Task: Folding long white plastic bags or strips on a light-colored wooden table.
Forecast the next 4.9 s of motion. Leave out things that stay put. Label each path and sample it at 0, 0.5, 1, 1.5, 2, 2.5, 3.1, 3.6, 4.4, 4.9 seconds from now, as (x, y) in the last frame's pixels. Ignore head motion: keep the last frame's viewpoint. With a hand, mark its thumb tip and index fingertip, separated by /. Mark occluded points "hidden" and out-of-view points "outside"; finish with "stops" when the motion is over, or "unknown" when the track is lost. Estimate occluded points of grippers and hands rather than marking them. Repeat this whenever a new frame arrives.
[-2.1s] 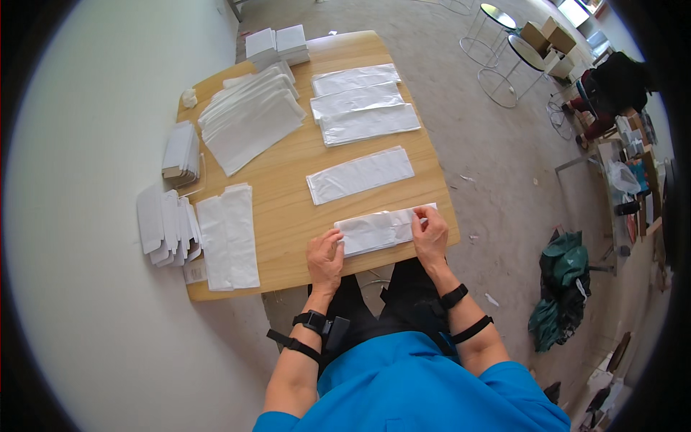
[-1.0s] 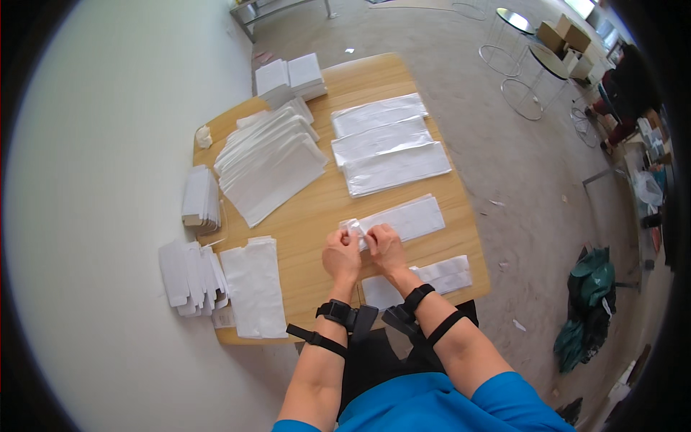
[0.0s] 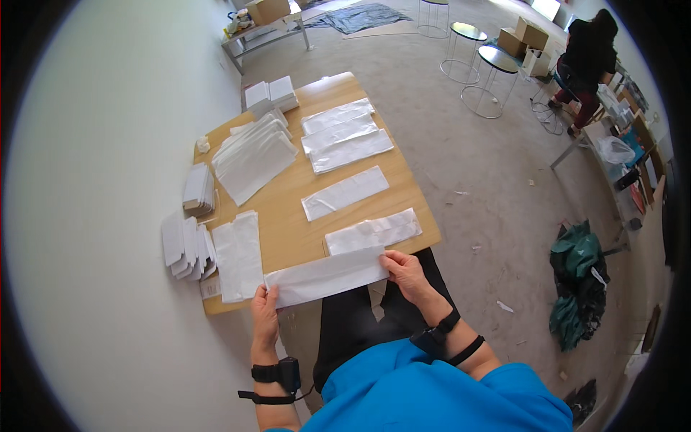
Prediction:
long white plastic strip: (326, 276) (336, 281) (331, 252) (337, 252) (328, 253) stops
left hand: (273, 287)/(277, 284) (291, 293)/(295, 295) (288, 264)/(290, 268) (297, 265)/(292, 268) (359, 241)/(359, 242) stops
right hand: (380, 257)/(376, 257) (385, 261)/(387, 259) (371, 236)/(378, 236) (376, 238)/(381, 240) (373, 238)/(378, 239) (371, 245)/(375, 244) (371, 242)/(374, 244) (367, 244)/(372, 246) (370, 241)/(375, 246) (390, 230)/(397, 227)

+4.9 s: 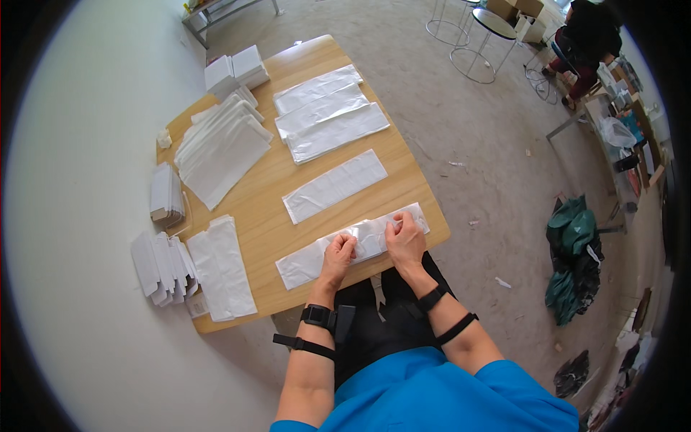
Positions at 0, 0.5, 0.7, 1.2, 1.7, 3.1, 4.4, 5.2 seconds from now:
long white plastic strip: (323, 255) (331, 252) (304, 265) (312, 262) (313, 261) (291, 271) (291, 271) (299, 268)
folded white plastic strip: (412, 217) (412, 217) (412, 217) (412, 217) (412, 217) (344, 247) (349, 246) (333, 257)
left hand: (355, 237)/(356, 243) (282, 260)/(289, 258) (241, 292)/(242, 291) (357, 246)/(355, 242) (359, 247)/(356, 243) (331, 245)/(315, 235) (329, 239)/(331, 236) (266, 298)/(264, 302)
right hand: (390, 225)/(398, 220) (369, 234)/(365, 230) (365, 233)/(363, 228) (412, 226)/(409, 216) (443, 231)/(447, 224) (370, 241)/(373, 238) (362, 230)/(364, 229) (355, 248)/(359, 250)

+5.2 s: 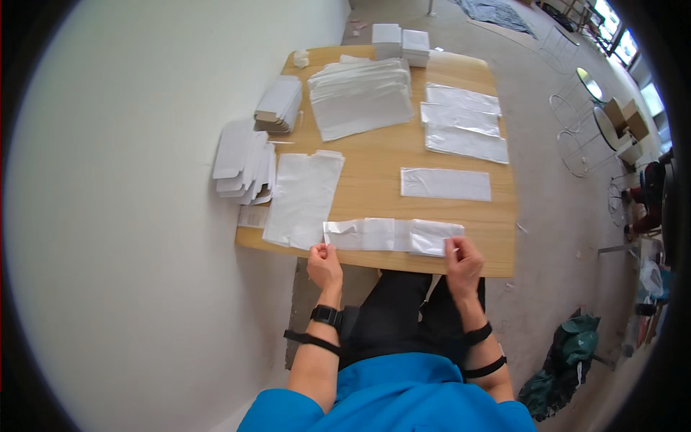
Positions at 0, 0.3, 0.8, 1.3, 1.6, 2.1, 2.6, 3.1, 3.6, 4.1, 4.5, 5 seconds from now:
long white plastic strip: (378, 234) (408, 230) (453, 239) (452, 241) (451, 241) (457, 240) (453, 240) (449, 241) (460, 237) (454, 241) stops
folded white plastic strip: (433, 238) (454, 236) hidden hidden hidden hidden hidden hidden hidden hidden hidden hidden
left hand: (331, 244)/(325, 247) (422, 254)/(417, 245) (411, 258)/(411, 223) (405, 258)/(407, 227) (405, 259)/(405, 228) (406, 259)/(409, 227) (405, 256)/(407, 234) (397, 245)/(395, 243) (409, 241)/(406, 238) (421, 242)/(424, 236) (415, 243)/(418, 234) (410, 238)/(412, 227)
right hand: (448, 241)/(450, 245) (417, 238)/(414, 240) (493, 235)/(489, 233) (491, 239)/(486, 239) (491, 241)/(489, 243) (435, 235)/(435, 227) (429, 238)/(427, 232) (421, 244)/(420, 236) (429, 236)/(432, 235) (447, 235)/(449, 245) (449, 237)/(456, 241) (473, 231)/(474, 229)

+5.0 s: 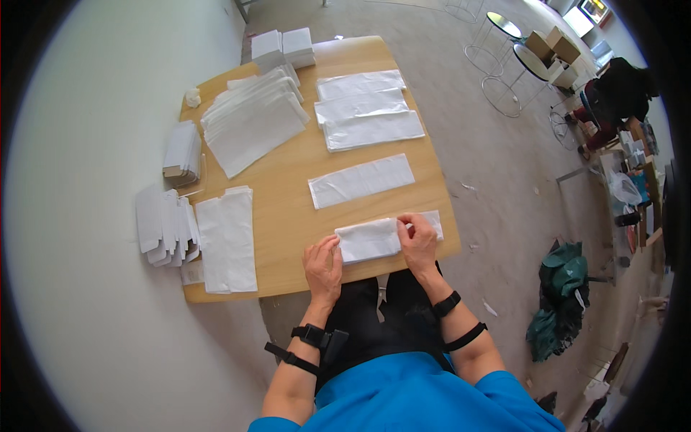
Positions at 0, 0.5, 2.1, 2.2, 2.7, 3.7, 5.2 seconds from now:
long white plastic strip: (387, 237) (416, 231) stops
long white plastic strip: (361, 180) (369, 179) hidden hidden hidden hidden (354, 283)
left hand: (339, 250)/(337, 240) (313, 238)/(317, 233) (308, 265)/(309, 257) (301, 282)/(304, 272) (322, 303)/(325, 287) (338, 313)/(342, 309) (296, 288)/(299, 287)
right hand: (403, 222)/(405, 219) (344, 194)/(349, 193) (441, 301)/(433, 288) (442, 311)/(434, 299) (442, 326)/(433, 314) (441, 327)/(434, 318) (414, 269)/(414, 268)

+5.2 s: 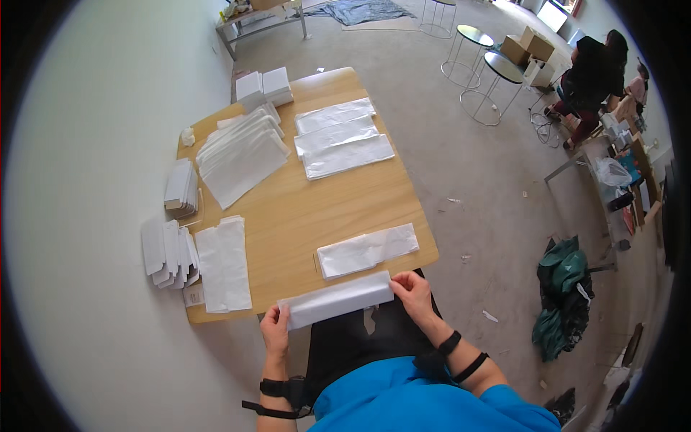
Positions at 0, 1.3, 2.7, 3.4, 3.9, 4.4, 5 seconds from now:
long white plastic strip: (337, 299) (325, 267) (318, 271) (317, 269) (316, 269) (319, 267) (327, 264)
left hand: (285, 307)/(289, 307) (283, 272)/(276, 275) (348, 257)/(350, 265) (352, 261)/(350, 265) (351, 258)/(350, 262) (350, 253)/(349, 261) (286, 262)/(290, 263)
right hand: (393, 282)/(394, 281) (369, 250)/(373, 252) (356, 263)/(358, 266) (353, 265)/(356, 265) (361, 262)/(366, 263) (382, 244)/(389, 244) (367, 254)/(362, 250)

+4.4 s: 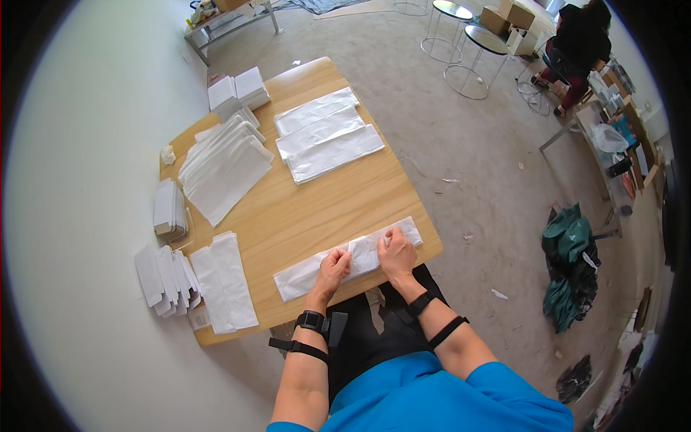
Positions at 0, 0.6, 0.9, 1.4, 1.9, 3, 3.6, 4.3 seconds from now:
long white plastic strip: (407, 231) (407, 231) (407, 231) (389, 240) (394, 240) (390, 242) (389, 242) (366, 251)
long white plastic strip: (320, 270) (328, 265) (315, 273) (312, 275) (312, 276) (309, 274) (311, 272) (306, 276)
left hand: (349, 252)/(349, 260) (285, 271)/(289, 271) (254, 285)/(250, 283) (364, 259)/(361, 250) (370, 265)/(360, 251) (361, 273)/(351, 259) (365, 261)/(360, 244) (364, 259)/(346, 240)
right hand: (381, 239)/(389, 237) (367, 250)/(362, 246) (376, 246)/(371, 242) (413, 233)/(424, 230) (407, 239)/(417, 234) (412, 234)/(417, 238) (410, 232)/(417, 237) (385, 243)/(389, 234)

